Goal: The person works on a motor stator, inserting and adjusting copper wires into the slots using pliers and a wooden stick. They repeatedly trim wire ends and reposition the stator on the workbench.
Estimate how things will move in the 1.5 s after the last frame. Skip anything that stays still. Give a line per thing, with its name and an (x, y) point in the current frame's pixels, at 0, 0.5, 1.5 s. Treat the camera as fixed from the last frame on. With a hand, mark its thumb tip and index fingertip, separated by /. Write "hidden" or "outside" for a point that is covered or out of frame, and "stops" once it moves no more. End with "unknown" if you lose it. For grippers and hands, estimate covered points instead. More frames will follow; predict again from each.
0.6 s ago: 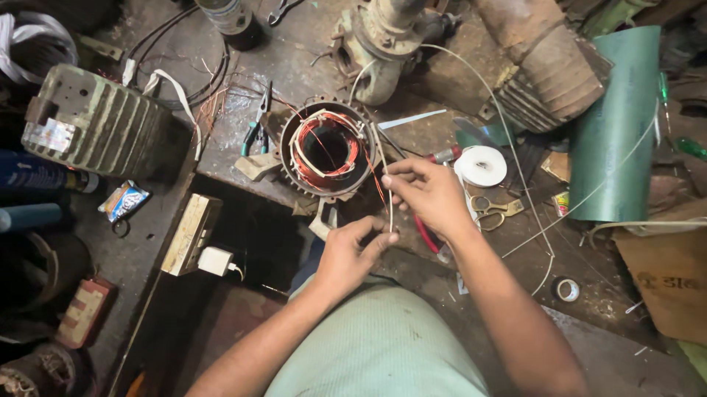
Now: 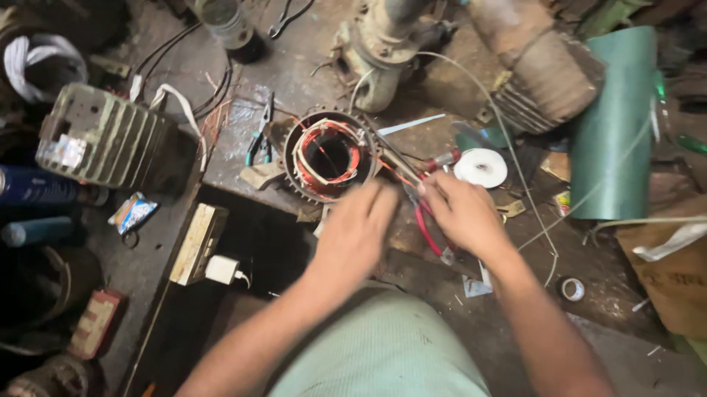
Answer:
thin white insulating sleeve: (407, 171) (486, 226) outside
left hand: (384, 224)/(392, 197) (415, 196)/(414, 192) (624, 343)/(627, 337)
right hand: (420, 187)/(424, 186) outside/(676, 388) (671, 383)/outside

